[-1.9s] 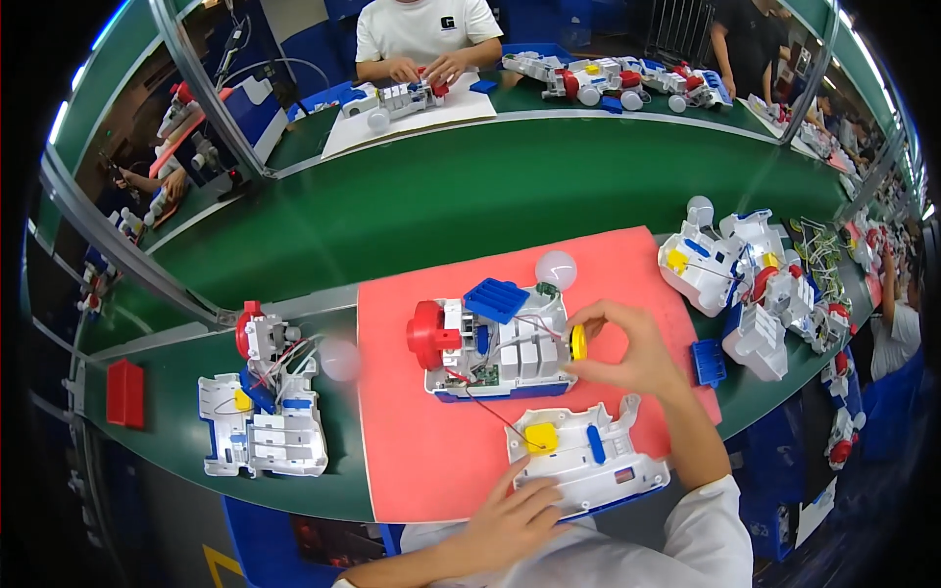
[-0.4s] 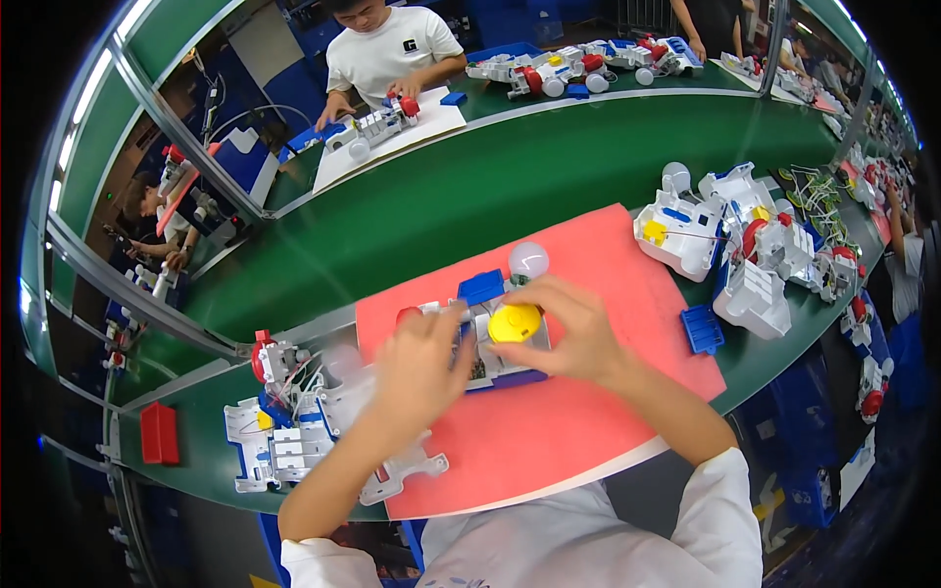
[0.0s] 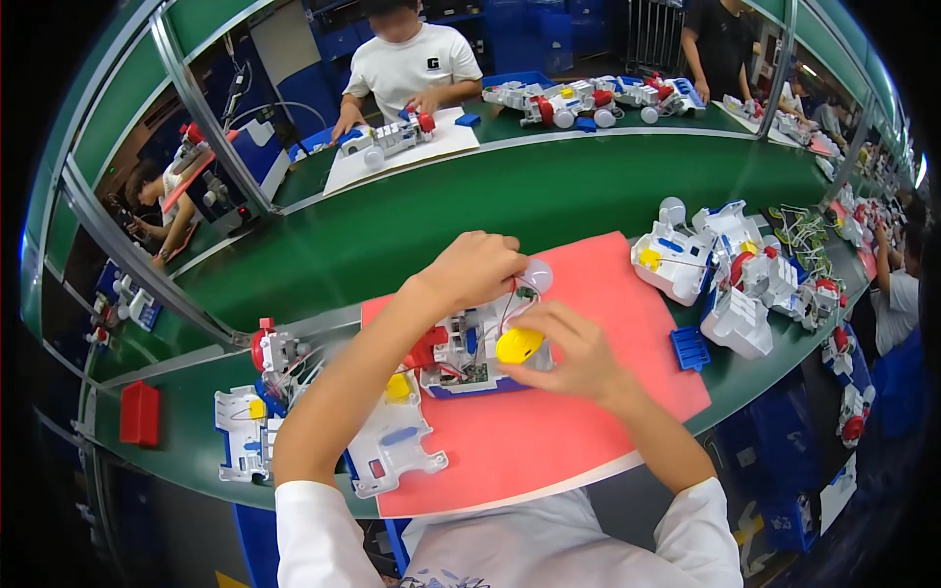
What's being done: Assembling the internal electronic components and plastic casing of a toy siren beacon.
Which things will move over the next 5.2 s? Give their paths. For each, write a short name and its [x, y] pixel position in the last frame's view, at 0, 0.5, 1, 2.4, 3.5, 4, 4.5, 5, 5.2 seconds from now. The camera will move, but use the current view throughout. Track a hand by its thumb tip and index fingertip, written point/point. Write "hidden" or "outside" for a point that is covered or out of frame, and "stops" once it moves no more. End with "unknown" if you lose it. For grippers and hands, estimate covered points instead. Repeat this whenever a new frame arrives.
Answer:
toy base casing with red horn and bulb: [478, 353] [478, 353] [478, 353] [499, 345] [497, 350] [497, 353] [485, 341] stops
yellow round disc with circuit board: [519, 345] [501, 386] [501, 348] [572, 357] [567, 349] [564, 350] [554, 349] stops
blue ribbed plastic insert: [485, 300] [485, 300] [485, 300] [485, 300] [485, 300] [485, 300] [454, 408] [507, 369] [498, 367]
left hand: [493, 286]/[518, 267] [453, 396]/[462, 365] [498, 400]/[503, 399] [471, 390]/[475, 369] [540, 374]/[528, 336] [540, 372]/[529, 336] [424, 423]/[408, 402] [472, 385]/[465, 368] [466, 386]/[460, 368]
right hand: [502, 368]/[516, 330] [485, 403]/[518, 373] [471, 342]/[494, 334] [574, 364]/[568, 356] [566, 361]/[563, 338] [567, 363]/[564, 339] [486, 404]/[458, 386] [510, 381]/[473, 353] [513, 382]/[479, 351]

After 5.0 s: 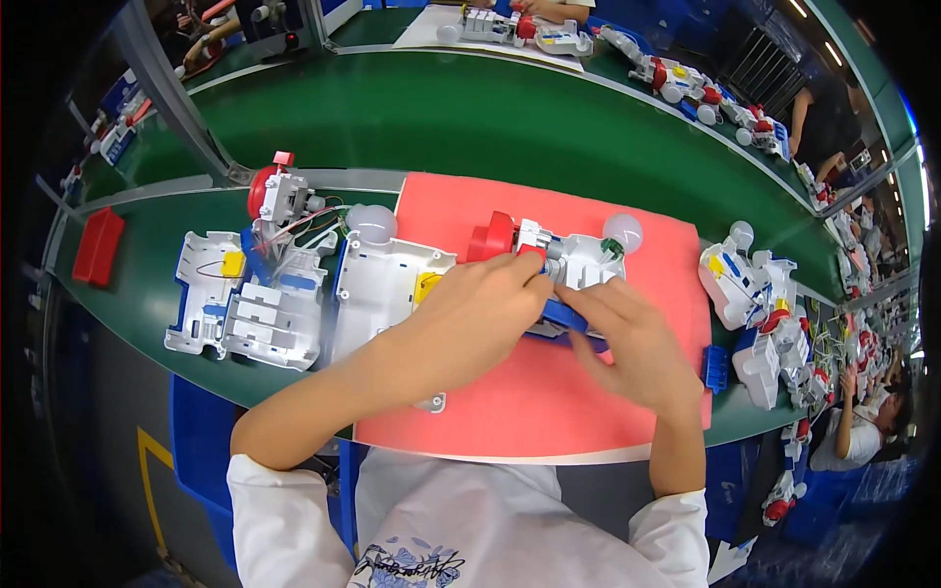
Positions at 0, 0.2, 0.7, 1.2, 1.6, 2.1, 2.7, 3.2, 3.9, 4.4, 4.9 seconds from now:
white and blue cover shell: [385, 301] [385, 301] [385, 301] [385, 301] [385, 301] [385, 301] [385, 301] [385, 301] [375, 288] [684, 299] [666, 260]
blue ribbed plastic insert: [563, 315] [550, 307] [517, 324] [524, 324] [523, 324] [532, 324] [533, 330] [541, 310] stops
left hand: [527, 319]/[528, 298] [516, 317]/[518, 294] [475, 330]/[469, 314] [479, 332]/[475, 318] [438, 306]/[430, 279] [421, 365]/[416, 321] [467, 344]/[474, 331] [464, 362]/[471, 310] [282, 316]/[284, 282] [670, 293]/[726, 275] [566, 255]/[579, 231]
right hand: [574, 331]/[554, 286] [566, 331]/[549, 284] [557, 341]/[527, 305] [571, 340]/[531, 305] [556, 335]/[530, 305] [568, 343]/[540, 318] [568, 353]/[528, 330] [577, 359]/[571, 313] [608, 329]/[621, 284] [743, 296]/[654, 229] [715, 346]/[695, 224]

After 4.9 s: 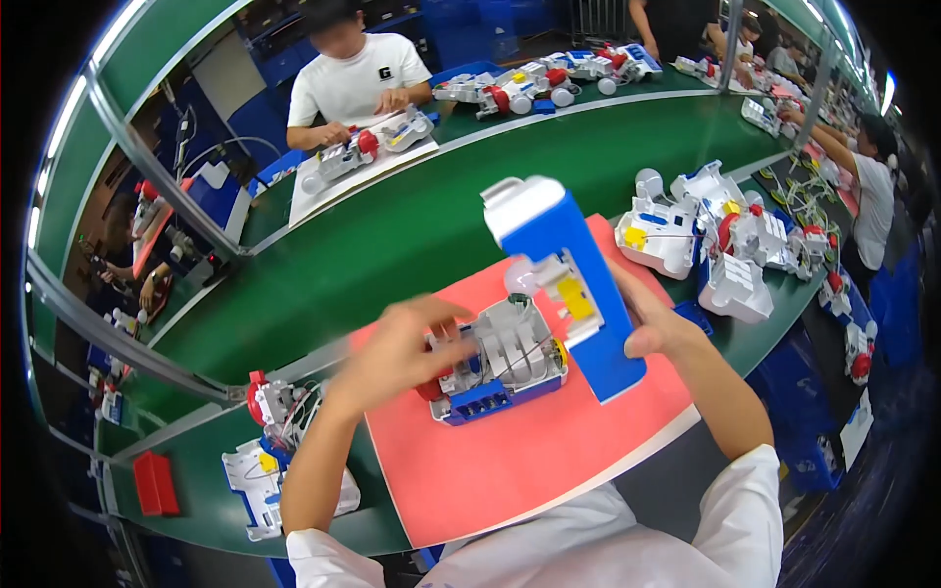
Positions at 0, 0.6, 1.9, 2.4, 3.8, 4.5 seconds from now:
toy base casing with red horn and bulb: [497, 365] [487, 378] [513, 388] [520, 388] [511, 386] [502, 386]
white and blue cover shell: [566, 287] [480, 327] [485, 360] [482, 360] [491, 362] [492, 363]
blue ribbed plastic insert: [479, 400] hidden [489, 410] [491, 406] [505, 410] [500, 411]
left hand: [475, 347]/[476, 320] [579, 271]/[587, 247] [429, 375]/[412, 336] [440, 384]/[445, 350] [495, 429]/[454, 361] [479, 432]/[449, 369]
right hand: [624, 352]/[570, 238] [529, 388]/[472, 261] [555, 387]/[467, 317] [563, 385]/[469, 321] [570, 383]/[499, 325] [557, 388]/[496, 322]

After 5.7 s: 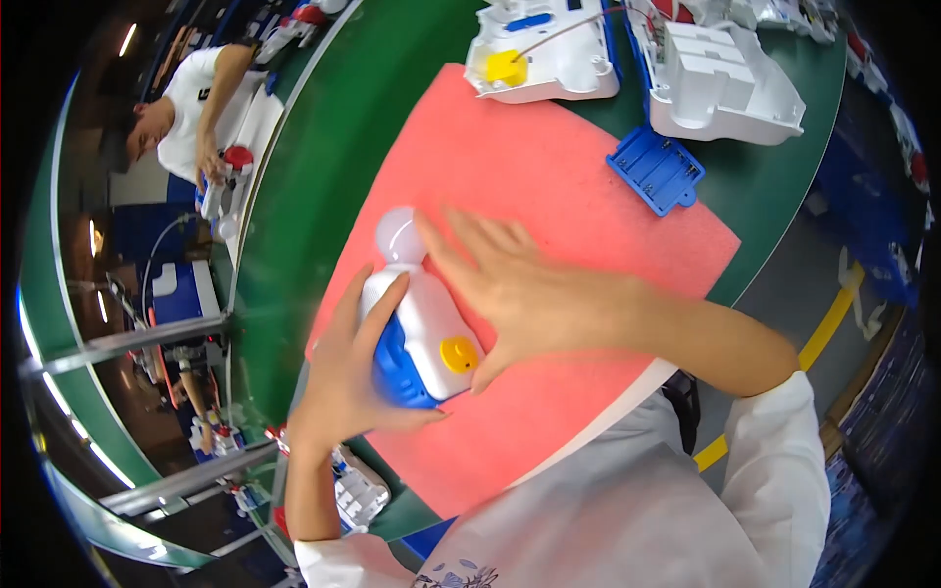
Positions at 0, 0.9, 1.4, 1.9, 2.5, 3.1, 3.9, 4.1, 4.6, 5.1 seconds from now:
toy base casing with red horn and bulb: [429, 338] [363, 413] [363, 411] [337, 422] [324, 429] [251, 268] [225, 335] stops
white and blue cover shell: [394, 353] [387, 383] [405, 418] [368, 432] [357, 444] [276, 273] [234, 346] stops
yellow round disc with circuit board: [459, 354] hidden hidden hidden hidden [290, 226] [249, 290] stops
white base casing with circuit board: [720, 81] [720, 81] [720, 81] [720, 81] [720, 81] [720, 81] [660, 46] [456, 115] [458, 258] [482, 252]
white and blue cover shell: [541, 51] [541, 51] [541, 51] [541, 51] [541, 51] [541, 51] [516, 80] [414, 250] [465, 397] [475, 407]
red horn with white motor block: hidden hidden outside outside outside outside outside [324, 19] [368, 267] [378, 266]
left hand: [434, 414]/[406, 275] [312, 335]/[334, 311] [413, 429]/[335, 379] [421, 407]/[350, 365] [455, 351]/[365, 321] [264, 245]/[231, 239] [449, 114]/[461, 135] [355, 295]/[375, 296] [513, 464]/[533, 489] [478, 459]/[443, 426]
right hand: [488, 380]/[439, 219] [345, 336]/[357, 281] [435, 380]/[396, 277] [431, 354]/[352, 287] [404, 360]/[333, 282] [772, 178]/[779, 138] [668, 54]/[694, 3] [506, 110]/outside [516, 281]/[441, 238] [414, 289]/[379, 225]

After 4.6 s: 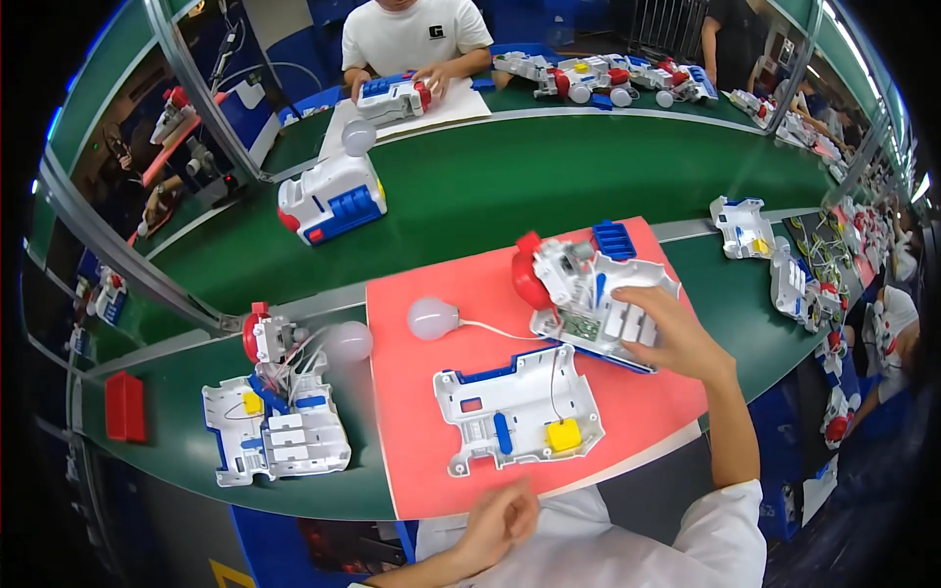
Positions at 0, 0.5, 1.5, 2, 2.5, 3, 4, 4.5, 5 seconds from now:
blue ribbed plastic insert: [613, 240] [613, 240] [613, 240] [598, 240] [724, 398] [695, 342] stops
white base casing with circuit board: [610, 313] [628, 328] stops
translucent white bulb: [431, 318] [431, 318] [703, 233] [509, 239] [551, 209] [645, 226] [665, 257] [655, 268] [669, 267]
red horn with white motor block: [547, 272] [561, 277] [589, 277] [539, 288] [550, 279] [541, 300] [538, 289] [538, 293] [545, 289]
left hand: [525, 486]/[532, 515] [492, 471]/[483, 426] [624, 225]/[597, 187] [530, 290]/[527, 267] [559, 262]/[566, 220] [597, 280]/[602, 240] [530, 312]/[520, 263] [533, 314]/[523, 264] [546, 320]/[540, 256]
right hand: [630, 348]/[620, 295] [568, 310]/[557, 256] [670, 256]/[689, 203] [592, 265]/[593, 227] [707, 409]/[713, 391] [639, 250]/[637, 218] [637, 248]/[656, 247] [635, 256]/[656, 255] [635, 237]/[654, 231]

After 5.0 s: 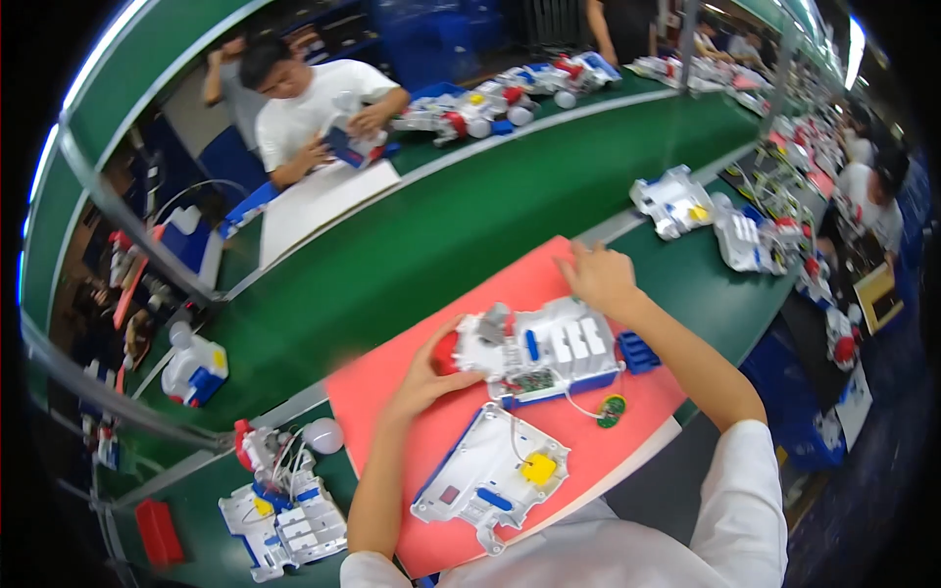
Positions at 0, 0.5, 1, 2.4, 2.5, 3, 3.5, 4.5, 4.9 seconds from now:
red horn with white motor block: [472, 350] [526, 329] [537, 322] [513, 339] [511, 336] [496, 339] [499, 353] [495, 370] [488, 378]
left hand: [486, 376]/[467, 315] [537, 368]/[495, 280] [514, 401]/[490, 366] [502, 303]/[501, 309] [497, 300]/[500, 304] [473, 301]/[475, 309] [469, 332]/[473, 331] [463, 351]/[455, 343] [467, 370]/[462, 363]
right hand: [560, 261]/[581, 245] [550, 365]/[536, 269] [551, 349]/[549, 277] [538, 347]/[521, 302] [534, 340]/[517, 297] [504, 327]/[486, 292] [505, 340]/[483, 311] [505, 349]/[482, 325] [492, 356]/[475, 332]

